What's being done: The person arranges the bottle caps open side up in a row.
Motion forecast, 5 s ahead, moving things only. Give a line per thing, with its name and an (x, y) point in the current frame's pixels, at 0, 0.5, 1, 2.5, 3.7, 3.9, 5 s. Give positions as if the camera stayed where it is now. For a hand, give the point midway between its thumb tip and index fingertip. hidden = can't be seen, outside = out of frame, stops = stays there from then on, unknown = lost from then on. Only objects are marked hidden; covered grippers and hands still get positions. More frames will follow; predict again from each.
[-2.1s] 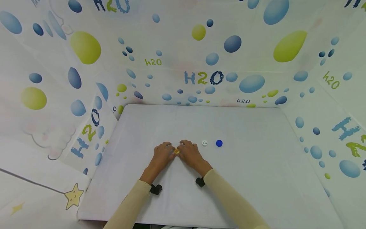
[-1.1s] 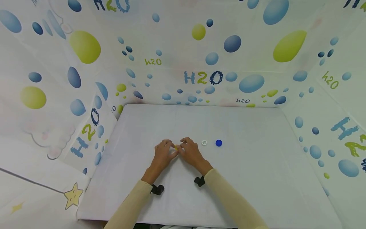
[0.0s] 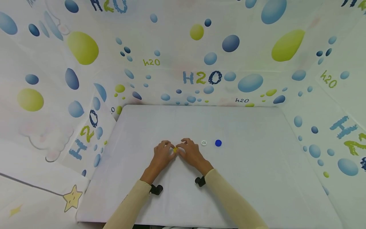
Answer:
left hand: (171, 151) (171, 151) (171, 152) (183, 152) stops
right hand: (173, 149) (173, 150) (173, 151) (187, 149) (184, 151) (185, 151) (187, 148)

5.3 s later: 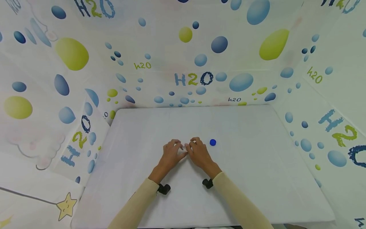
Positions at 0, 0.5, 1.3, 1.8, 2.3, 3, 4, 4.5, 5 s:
left hand: (181, 152) (181, 150) (180, 152) (179, 152) (179, 153) (179, 154) (186, 148) (191, 143) (193, 143)
right hand: (183, 147) (184, 149) (182, 147) (181, 151) (181, 151) (181, 152) (190, 143) (196, 143) (196, 144)

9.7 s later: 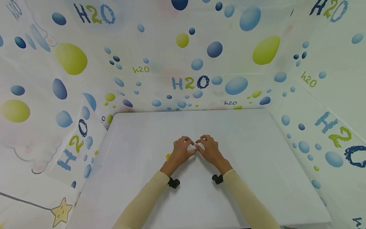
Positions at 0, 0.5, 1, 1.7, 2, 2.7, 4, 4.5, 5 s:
white bottle cap with gray print: (194, 146) (195, 150) (195, 153) (195, 156) stops
left hand: (191, 148) (191, 151) (190, 154) (189, 156) (190, 156) (190, 157) (200, 144) (203, 144) (205, 145)
right hand: (191, 144) (192, 150) (192, 154) (191, 156) (191, 157) (191, 157) (207, 145) stops

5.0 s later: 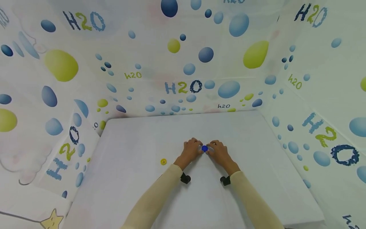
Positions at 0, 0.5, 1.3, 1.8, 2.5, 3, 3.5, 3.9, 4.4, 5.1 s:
blue bottle cap: (204, 148) (204, 148) (204, 145) (204, 145) (203, 146) (204, 149) (203, 152) (202, 154) (202, 155) (202, 157)
left hand: (199, 148) (199, 149) (198, 147) (197, 148) (198, 150) (199, 150) (198, 153) (198, 155) (197, 156) (198, 158)
right hand: (202, 149) (202, 149) (201, 146) (201, 146) (201, 145) (202, 149) (200, 150) (199, 152) (200, 155) (200, 157)

